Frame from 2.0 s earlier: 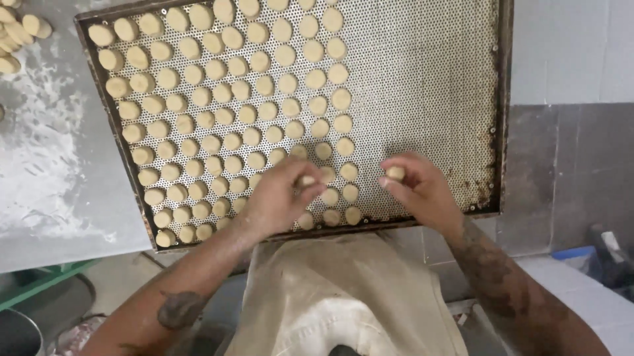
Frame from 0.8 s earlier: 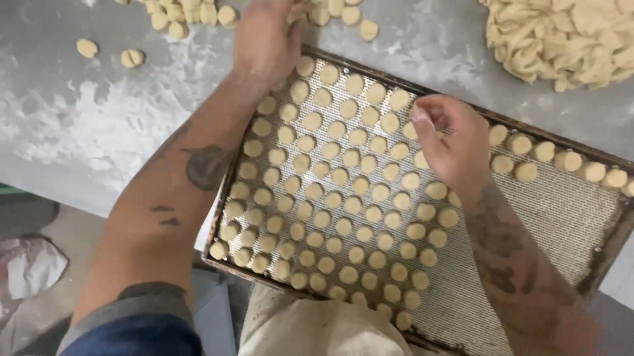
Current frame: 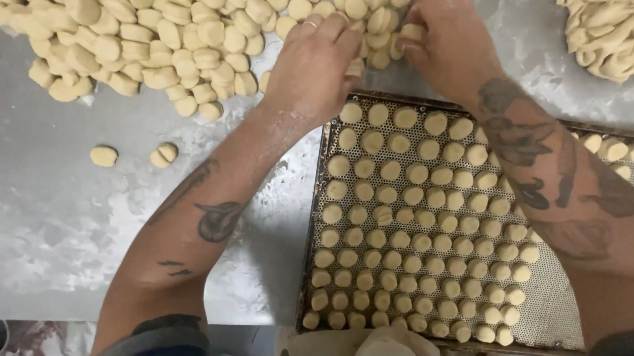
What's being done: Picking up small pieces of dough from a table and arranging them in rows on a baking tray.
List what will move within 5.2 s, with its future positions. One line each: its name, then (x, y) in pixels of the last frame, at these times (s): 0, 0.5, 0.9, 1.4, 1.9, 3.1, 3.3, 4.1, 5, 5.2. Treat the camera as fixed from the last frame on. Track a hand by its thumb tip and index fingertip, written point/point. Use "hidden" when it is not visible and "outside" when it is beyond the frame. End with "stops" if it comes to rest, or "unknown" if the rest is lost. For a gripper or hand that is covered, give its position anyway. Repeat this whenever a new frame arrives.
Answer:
handful of dough rounds: (354, 67) (364, 32) (348, 29) (375, 11) (542, 185) (596, 215) (593, 240) (582, 266) hidden hidden
handful of dough rounds: (410, 36) (413, 65) outside (494, 98) outside outside (621, 254) (581, 260) hidden hidden
left hand: (357, 84)/(351, 51) (368, 41)/(370, 9) (347, 58)/(358, 11) (370, 36)/outside (564, 191)/(556, 153) (589, 237)/(613, 219) (593, 251)/(610, 229) (582, 272)/(586, 263) (588, 216)/(580, 212) (425, 57)/(399, 48)
right hand: (404, 45)/(415, 31) (407, 77)/(414, 47) outside/(453, 9) (488, 115)/(515, 67) outside (613, 240)/outside (605, 252)/(615, 235) (571, 268)/(590, 254) (619, 239)/(621, 213) (591, 209)/(576, 199)

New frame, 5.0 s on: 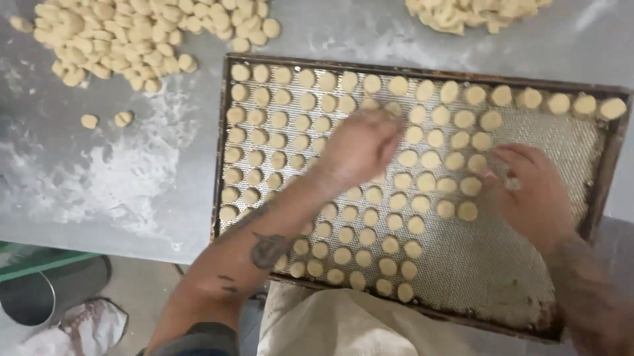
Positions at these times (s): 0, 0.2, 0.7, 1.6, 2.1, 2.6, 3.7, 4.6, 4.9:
handful of dough rounds: hidden hidden (243, 3) outside outside outside (444, 223) (431, 256) (429, 260)
handful of dough rounds: hidden hidden (282, 25) (356, 1) (344, 39) (328, 92) (471, 241) (473, 269) (482, 287)
left hand: (399, 130)/(405, 133) (263, 21)/(245, 17) (248, 5)/outside outside outside outside (441, 236)/(448, 225) (440, 271)/(442, 249) (439, 273)/(441, 254)
right hand: (485, 174)/(492, 152) (423, 134)/(424, 131) (282, 35)/(287, 18) (348, 8)/(372, 18) outside/(338, 3) (316, 102)/(338, 71) (464, 240)/(466, 227) (452, 265)/(474, 262) (472, 285)/(478, 279)

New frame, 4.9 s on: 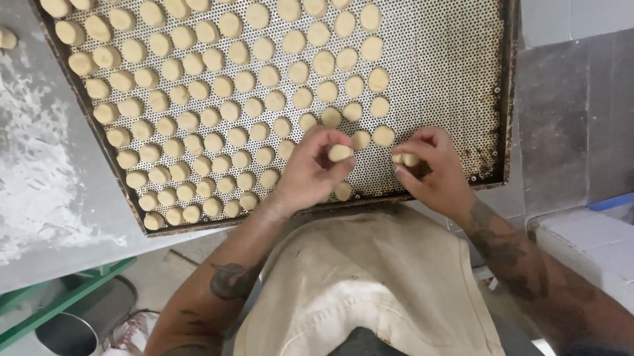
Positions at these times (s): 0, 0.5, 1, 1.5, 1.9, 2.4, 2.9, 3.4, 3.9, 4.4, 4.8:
handful of dough rounds: (340, 152) (329, 171) (320, 187) (367, 187) hidden hidden hidden hidden hidden hidden hidden
handful of dough rounds: (405, 158) (382, 161) (416, 175) (388, 180) (381, 187) hidden hidden hidden hidden hidden hidden
perforated metal baking tray: (292, 81) (292, 81) (292, 81) (292, 81) (292, 81) (272, 74) (279, 85) stops
left hand: (354, 161)/(349, 141) (367, 171)/(361, 166) (326, 198)/(318, 174) (364, 195)/(365, 187) (338, 198)/(334, 191) (72, 143)/(95, 139) (10, 60)/outside outside outside outside outside
right hand: (396, 161)/(398, 152) (380, 168)/(384, 165) (407, 186)/(406, 162) (384, 191)/(395, 177) (385, 189)/(389, 178) (163, 128)/(188, 107) outside outside outside outside outside

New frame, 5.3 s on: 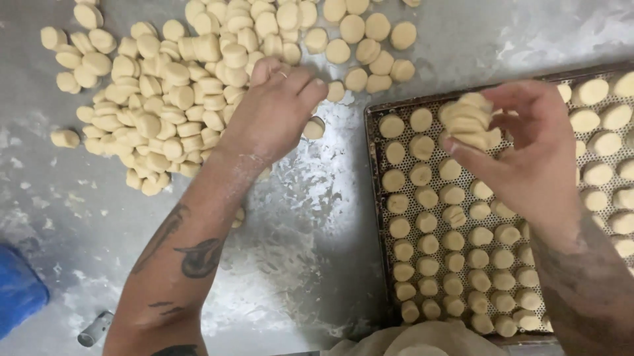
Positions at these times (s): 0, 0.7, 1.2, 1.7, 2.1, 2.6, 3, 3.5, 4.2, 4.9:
handful of dough rounds: (314, 88) (325, 75) (360, 88) (575, 287) outside outside outside outside outside outside
handful of dough rounds: (469, 121) (506, 218) (567, 283) outside outside outside outside outside outside outside
left hand: (292, 105)/(322, 94) (330, 91)/(349, 43) (368, 106)/(369, 57) (592, 300)/(587, 261) outside outside outside outside outside outside
right hand: (449, 147)/(490, 97) (490, 243)/(520, 198) (541, 300)/(598, 255) outside outside outside outside outside outside outside

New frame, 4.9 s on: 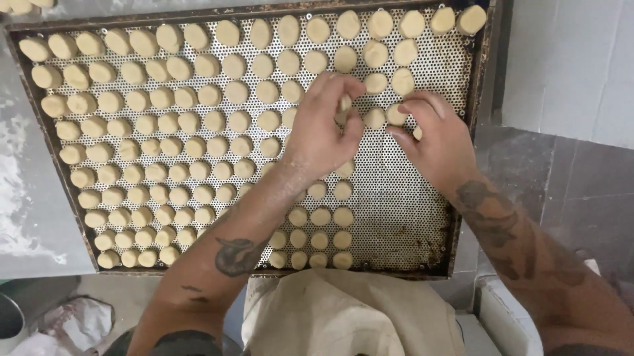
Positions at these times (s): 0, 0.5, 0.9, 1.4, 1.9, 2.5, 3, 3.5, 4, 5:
handful of dough rounds: (344, 107) (371, 107) (373, 140) hidden hidden hidden hidden hidden hidden hidden
handful of dough rounds: (404, 119) (400, 109) (399, 135) (378, 142) hidden hidden hidden hidden hidden hidden
handful of dough rounds: hidden hidden hidden hidden hidden outside outside outside outside (83, 202)
handful of dough rounds: hidden hidden hidden hidden hidden outside outside outside outside (185, 252)
left hand: (355, 112)/(363, 86) (366, 125)/(377, 109) (376, 147)/(379, 125) (330, 196)/(327, 165) outside outside outside outside outside (92, 207)/(98, 181)
right hand: (388, 128)/(404, 110) (389, 123)/(399, 108) (392, 143)/(398, 122) (373, 165)/(386, 135) (39, 134)/(50, 133) outside outside outside outside (169, 260)/(171, 234)

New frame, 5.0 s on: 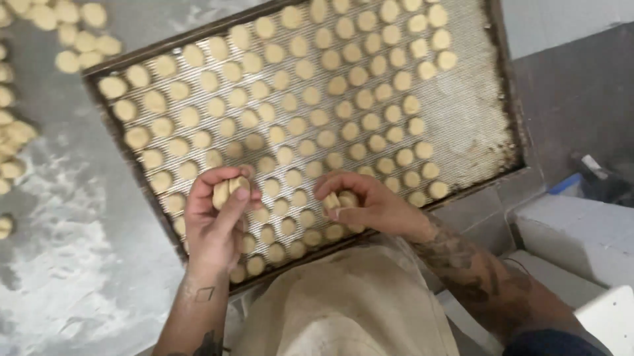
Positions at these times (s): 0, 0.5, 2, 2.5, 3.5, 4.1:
handful of dough rounds: (230, 192) (430, 94) (444, 133) (450, 132) hidden hidden
handful of dough rounds: (339, 203) (462, 86) (484, 105) (464, 128) hidden hidden
left hand: (243, 191)/(233, 171) (448, 102)/(436, 86) (445, 142)/(457, 116) (454, 148)/(455, 138) (317, 172)/(309, 151) outside
right hand: (328, 215)/(317, 194) (453, 93)/(454, 71) (472, 112)/(483, 97) (464, 141)/(466, 134) (446, 95)/(446, 73) (2, 228)/outside

